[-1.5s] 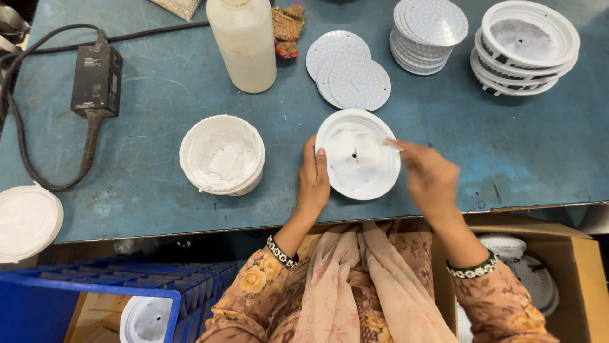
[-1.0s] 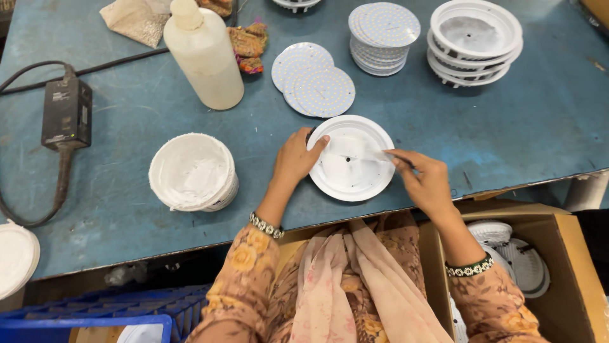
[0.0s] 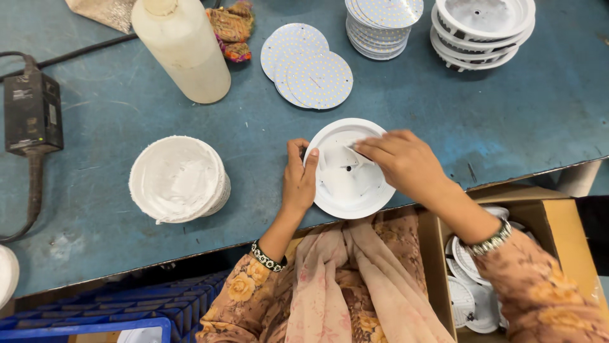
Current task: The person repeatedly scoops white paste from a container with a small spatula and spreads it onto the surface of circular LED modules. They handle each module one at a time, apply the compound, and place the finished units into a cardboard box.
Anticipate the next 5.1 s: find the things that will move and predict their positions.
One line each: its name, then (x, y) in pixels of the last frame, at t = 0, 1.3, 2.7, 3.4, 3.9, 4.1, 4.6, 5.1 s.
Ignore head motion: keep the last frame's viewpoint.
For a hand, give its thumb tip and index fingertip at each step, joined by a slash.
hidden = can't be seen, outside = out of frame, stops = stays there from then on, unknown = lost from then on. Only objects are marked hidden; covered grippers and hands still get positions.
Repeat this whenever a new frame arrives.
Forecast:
small metal spatula: (358, 150) (353, 156) (420, 165) (373, 198) (395, 215) (376, 200) (380, 199) (367, 203)
round white lamp housing: (349, 169) (347, 160) (359, 154) stops
round flat LED board: (321, 79) (321, 79) (327, 42) (360, 186) (340, 178) (364, 195) (361, 191) (346, 185)
left hand: (314, 149)/(309, 147) (310, 146)/(307, 145) (358, 50)/outside (305, 167)/(355, 121) (295, 153)/(332, 124) (326, 168)/(362, 137) (324, 167)/(360, 134) (306, 160)/(337, 134)
right hand: (379, 159)/(358, 146) (377, 160)/(357, 152) (440, 163)/(427, 154) (393, 221)/(383, 212) (420, 230)/(410, 221) (412, 212)/(399, 203) (416, 214)/(402, 202) (409, 218)/(390, 205)

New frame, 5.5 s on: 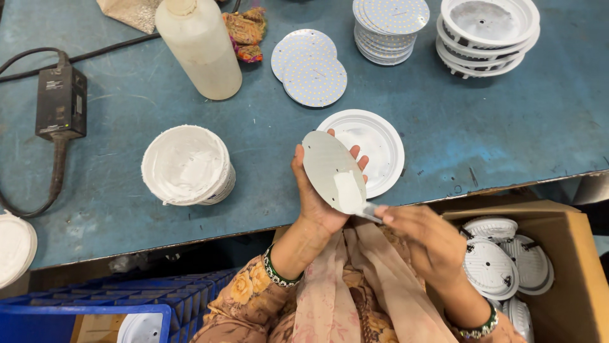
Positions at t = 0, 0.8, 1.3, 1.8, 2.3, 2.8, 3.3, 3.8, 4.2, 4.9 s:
small metal spatula: (372, 212) (373, 162) (372, 177) (380, 173) (346, 224) (365, 172) (342, 181) (331, 222) (344, 166) (329, 183)
round flat LED board: (334, 172) (364, 201) (365, 201) (359, 196) (342, 188) (345, 192) (343, 189) (331, 183) (339, 188) (335, 189)
left hand: (296, 149)/(333, 132) (338, 180)/(371, 149) (345, 176)/(371, 153) (338, 177)/(364, 146) (312, 172)/(343, 138) (323, 190)/(348, 138) (318, 181)/(345, 138) (298, 164)/(326, 134) (309, 183)/(342, 134) (300, 185)/(338, 138)
right hand: (401, 222)/(390, 211) (401, 172)/(394, 161) (394, 194)/(386, 185) (409, 189)/(400, 177) (373, 230)/(368, 217) (391, 189)/(381, 172) (367, 200)/(357, 186) (351, 245)/(344, 231) (376, 183)/(364, 170) (362, 201)/(349, 188)

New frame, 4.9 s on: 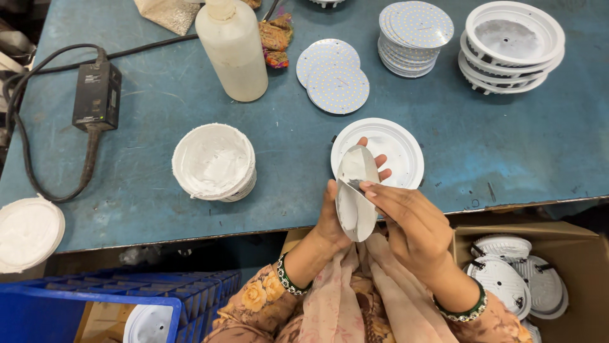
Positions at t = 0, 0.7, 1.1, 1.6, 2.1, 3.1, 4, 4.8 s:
small metal spatula: (355, 186) (358, 194) (366, 233) (207, 175) (243, 165) (313, 145) (325, 200) (354, 194)
round flat LED board: (357, 192) (350, 190) (343, 190) (340, 207) (316, 202) (295, 191) (294, 198) (318, 200)
left hand: (326, 186)/(360, 144) (318, 174)/(356, 144) (308, 174)/(346, 145) (305, 185)/(353, 173) (278, 183)/(324, 156) (243, 178)/(300, 150) (251, 193)/(294, 142) (275, 186)/(328, 147)
right hand: (386, 205)/(376, 191) (388, 213)/(377, 198) (398, 247)/(384, 235) (214, 162)/(201, 163) (251, 160)/(237, 175) (331, 139)/(321, 133) (351, 218)/(334, 200) (388, 213)/(368, 197)

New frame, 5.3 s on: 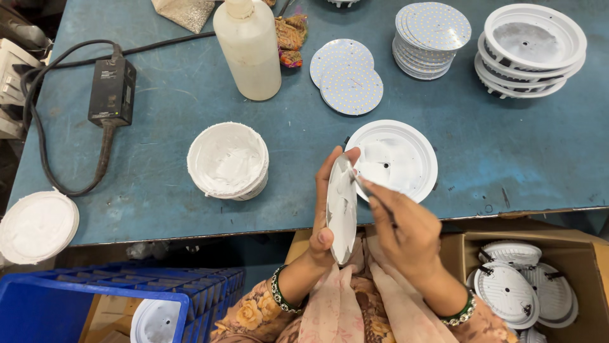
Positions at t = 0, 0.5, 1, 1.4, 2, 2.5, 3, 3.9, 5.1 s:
small metal spatula: (357, 177) (353, 191) (347, 197) (347, 205) (358, 193) (367, 191) (489, 172) (503, 180) (470, 162)
round white lamp housing: (391, 164) (391, 164) (391, 164) (391, 164) (391, 164) (391, 164) (391, 164) (391, 164) outside
round flat LED board: (342, 210) (330, 203) (326, 201) (324, 191) (329, 190) (333, 179) (403, 163) (398, 161) outside
left hand: (326, 234)/(335, 148) (312, 224)/(325, 145) (294, 207)/(327, 142) (291, 188)/(324, 135) (297, 190)/(329, 135) (298, 171)/(330, 127) (423, 194)/(427, 136) (382, 209)/(381, 175) outside
right hand: (374, 197)/(370, 181) (370, 201)/(366, 186) (374, 205)/(365, 201) (373, 214)/(363, 208) (385, 208)/(372, 196) (397, 202)/(386, 190) (509, 177)/(503, 171) (518, 184)/(514, 181) (489, 159)/(481, 155)

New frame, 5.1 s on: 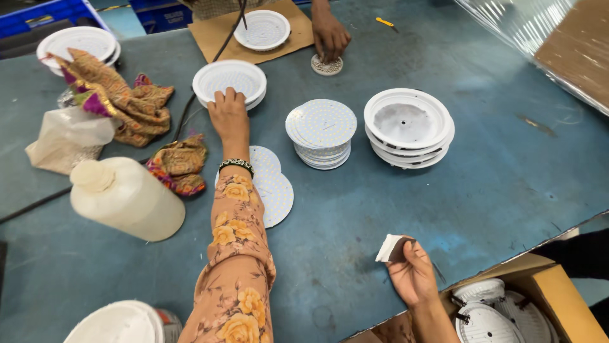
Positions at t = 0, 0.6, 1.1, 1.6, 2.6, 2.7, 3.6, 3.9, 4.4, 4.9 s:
small metal spatula: (394, 249) (415, 245) (461, 264) (358, 280) (331, 292) (330, 289) (336, 318) (301, 284) (306, 305) (310, 297)
round white lamp housing: (406, 119) (412, 114) (361, 227) (330, 300) (325, 302) stops
left hand: (239, 99)/(240, 96) (419, 155)/(419, 143) (346, 271)/(353, 267) (290, 297)/(281, 272) (286, 290)/(286, 273) (286, 289)/(286, 271) (284, 289)/(284, 271) (282, 288)/(286, 272) (277, 288)/(284, 271) (277, 288)/(283, 272)
right hand: (410, 243)/(401, 239) (431, 244)/(425, 240) (476, 272)/(472, 261) (366, 285)/(365, 269) (345, 296)/(329, 284) (342, 285)/(322, 276) (355, 326)/(338, 313) (311, 293)/(303, 281) (317, 318)/(311, 305) (325, 304)/(315, 297)

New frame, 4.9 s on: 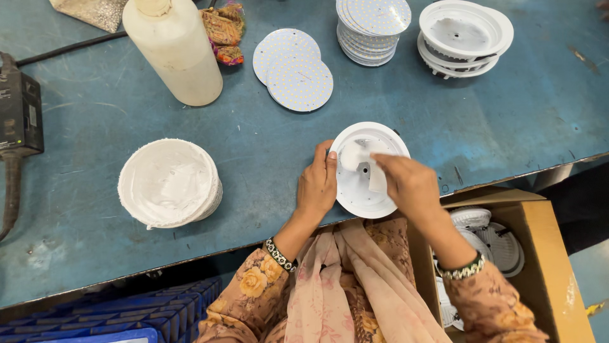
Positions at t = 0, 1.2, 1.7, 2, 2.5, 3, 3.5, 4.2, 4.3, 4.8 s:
small metal spatula: (367, 157) hidden (168, 170) (185, 122) (178, 194) (303, 43) (382, 144) (346, 154) (344, 161) (367, 193)
left hand: (331, 152)/(333, 144) (342, 158)/(339, 162) (341, 159)/(337, 156) (344, 171)/(344, 168) (339, 156)/(336, 143) (336, 155)/(333, 146) (329, 151)/(331, 141) stops
right hand: (381, 164)/(374, 156) (205, 173)/(206, 173) (190, 152)/(174, 154) (199, 112)/(186, 106) (193, 180)/(183, 182) (325, 42)/(315, 27) (388, 151)/(383, 142) (357, 155)/(353, 146) (356, 163)/(348, 156) (398, 202)/(372, 199)

